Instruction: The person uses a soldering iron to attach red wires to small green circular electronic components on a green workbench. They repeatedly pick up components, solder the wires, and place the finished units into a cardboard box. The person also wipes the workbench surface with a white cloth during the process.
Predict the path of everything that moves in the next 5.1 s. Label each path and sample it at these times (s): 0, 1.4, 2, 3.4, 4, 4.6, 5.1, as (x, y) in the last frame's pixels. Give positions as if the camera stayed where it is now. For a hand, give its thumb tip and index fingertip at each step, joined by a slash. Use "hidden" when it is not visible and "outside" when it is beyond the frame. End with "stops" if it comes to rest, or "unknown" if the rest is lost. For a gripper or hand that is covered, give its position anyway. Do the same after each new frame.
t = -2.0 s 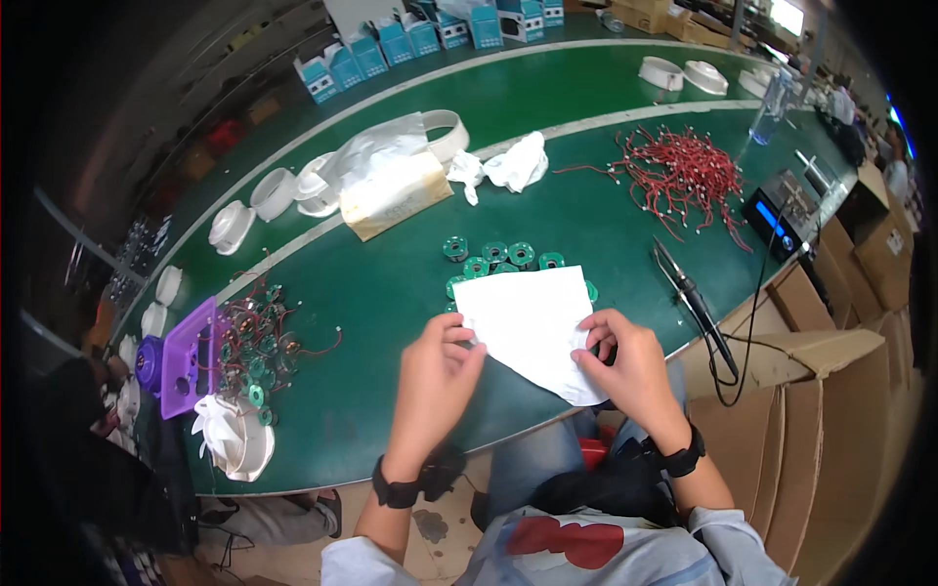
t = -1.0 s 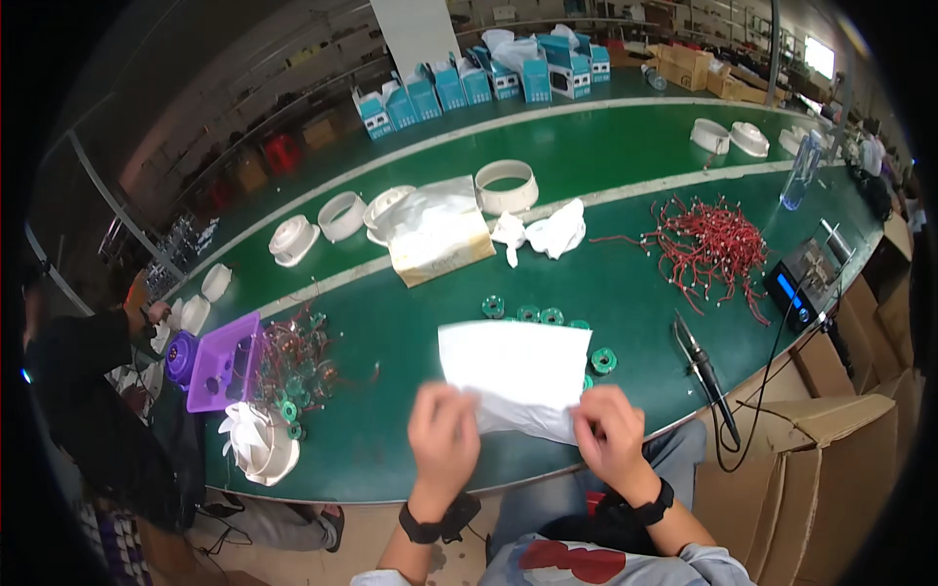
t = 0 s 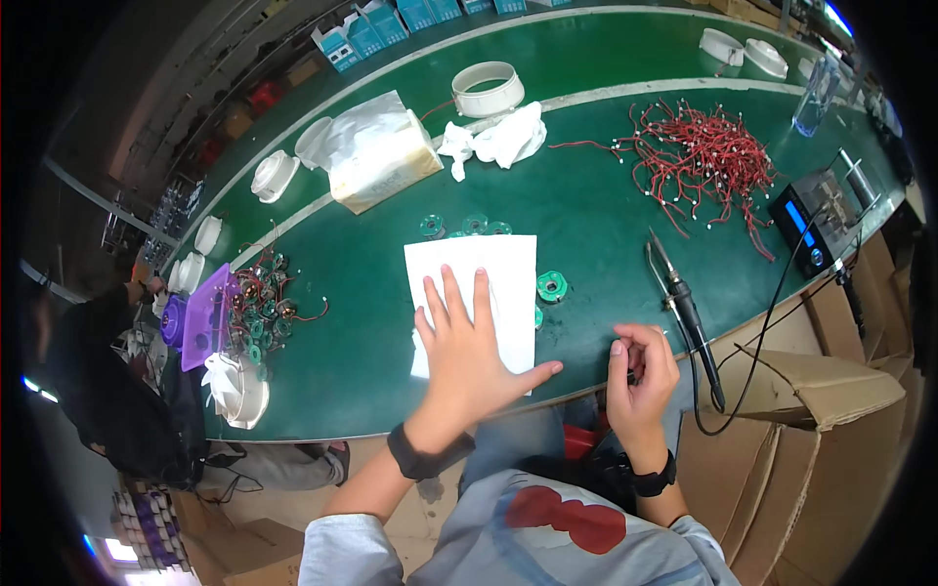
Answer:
white tissue cloth: (476, 300) (448, 254) (509, 336) (793, 535) outside (460, 396) (330, 181)
bunch of green circular components: hidden (474, 262) (480, 353) (805, 519) hidden hidden hidden
left hand: (539, 351)/(476, 272) (457, 246)/(446, 242) (482, 280)/(538, 305) (789, 524)/(808, 506) (775, 561)/(791, 546) (417, 358)/(453, 365) (282, 166)/(303, 174)
right hand: (617, 344)/(619, 331) (609, 346)/(610, 340) (650, 385)/(660, 359) (805, 533)/(808, 525) unknown

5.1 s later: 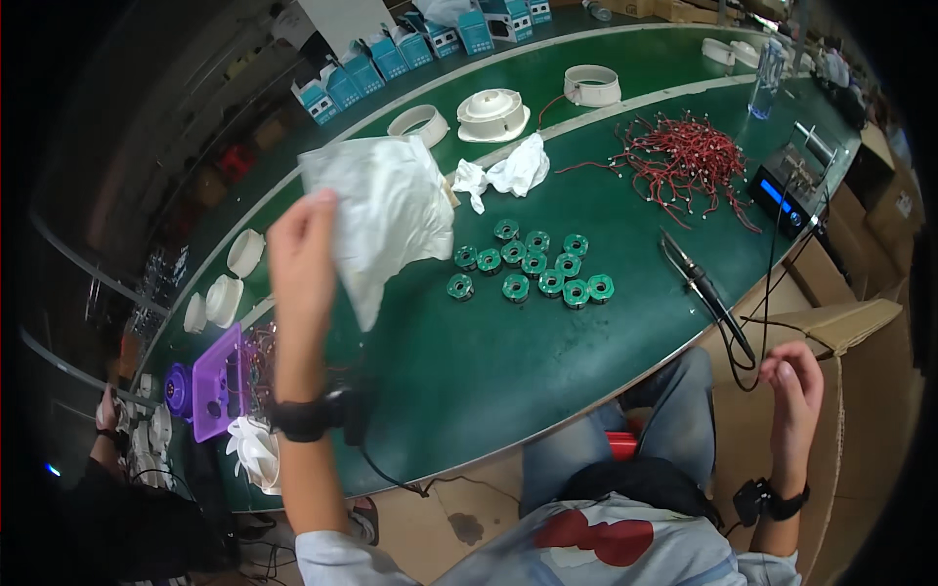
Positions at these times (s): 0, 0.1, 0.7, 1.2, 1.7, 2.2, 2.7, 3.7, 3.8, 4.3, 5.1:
white tissue cloth: (381, 212) (411, 178) (504, 257) (507, 269) (480, 242) (393, 218) (350, 210) (900, 398) (897, 404) (813, 430) (818, 436)
bunch of green circular components: (498, 252) (498, 252) hidden hidden hidden (392, 221) (348, 200) hidden (902, 397) hidden hidden
left hand: (331, 197)/(349, 207) (466, 197)/(454, 194) (538, 289)/(538, 233) (538, 304)/(522, 240) (502, 243)/(471, 211) (341, 194)/(379, 173) (292, 196)/(337, 160) unknown
right hand: (778, 363)/(771, 354) (790, 381)/(785, 373) (765, 388)/(754, 387) (765, 390)/(746, 394) (768, 389)/(744, 394) (761, 392)/(737, 397) (748, 392)/(726, 398) unknown

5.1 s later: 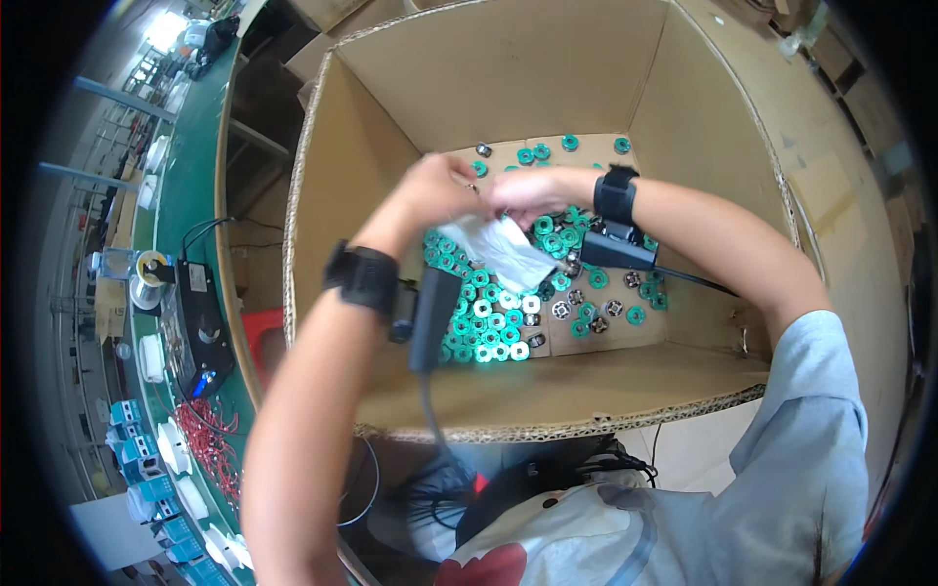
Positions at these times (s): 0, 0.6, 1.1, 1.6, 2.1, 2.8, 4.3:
white tissue cloth: (501, 249) (275, 464) outside outside hidden outside (319, 580)
right hand: (485, 218)/(488, 225) (233, 433)/(249, 434) outside outside unknown

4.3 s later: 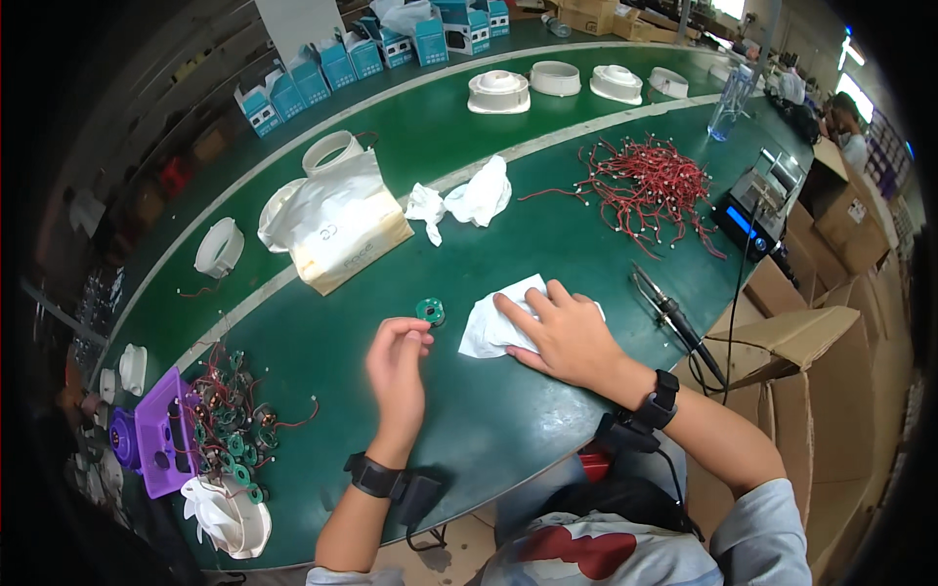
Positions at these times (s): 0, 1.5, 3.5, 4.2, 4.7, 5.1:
white tissue cloth: (510, 316) (825, 388) (854, 460) (551, 360) (850, 430) (820, 417)
left hand: (411, 330)/(425, 329) (385, 328)/(398, 322) (405, 298)/(406, 284) (374, 355)/(388, 345) (361, 353)/(371, 339) (426, 337)/(441, 315)
right hand: (519, 351)/(510, 299) (847, 374)/(830, 359) (877, 484)/(873, 467) (555, 390)/(539, 367) (857, 437)/(853, 433) (819, 431)/(819, 426)

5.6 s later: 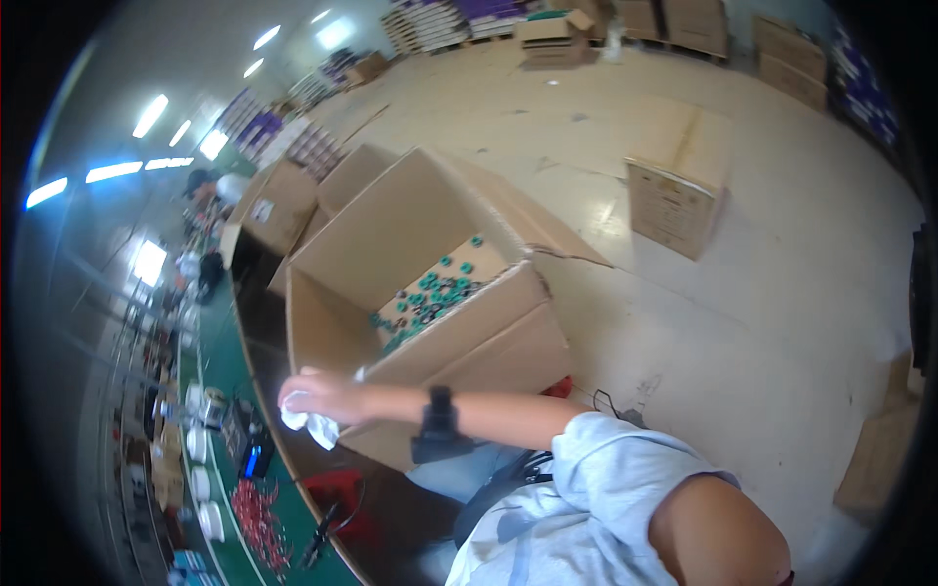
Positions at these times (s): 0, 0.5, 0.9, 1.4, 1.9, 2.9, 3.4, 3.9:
white tissue cloth: (311, 419) (405, 413) hidden hidden hidden hidden hidden hidden
large open cardboard box: (418, 293) (418, 293) (439, 303) (441, 253) (440, 242) (433, 250) (429, 237) (428, 240)
right hand: (289, 404)/(288, 403) (366, 393)/(381, 394) (414, 349)/(427, 327) (412, 276)/(424, 259) (428, 236)/(425, 206) (409, 231)/(415, 212) (416, 216)/(420, 199) (410, 244)/(411, 221)

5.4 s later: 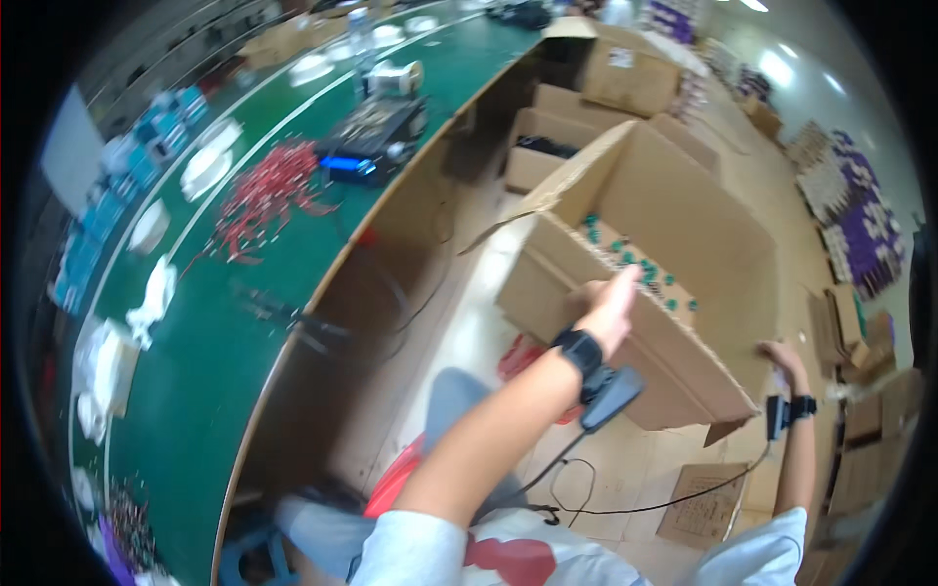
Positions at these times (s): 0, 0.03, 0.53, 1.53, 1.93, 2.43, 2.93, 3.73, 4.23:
white tissue cloth: hidden hidden (827, 404) (790, 384) (775, 373) (787, 439) (770, 511) (717, 462) (647, 447)
large open cardboard box: (645, 271) (644, 272) (644, 290) (649, 333) (666, 314) (675, 385) (545, 559) (524, 478) (503, 448)
left hand: (639, 272)/(608, 285) (637, 273)/(605, 284) (609, 285)/(599, 291) (624, 296)/(604, 300) (642, 307)/(640, 317) (575, 404)/(574, 399) outside (429, 516)/(426, 501) (414, 481)/(420, 477)
right hand: (765, 337)/(762, 346) (760, 342)/(757, 346) (777, 370)/(779, 365) (780, 350)/(774, 353) (766, 346)/(766, 349) (784, 407)/(786, 404) (749, 488)/(754, 479) (694, 434)/(698, 441) (627, 426)/(633, 427)

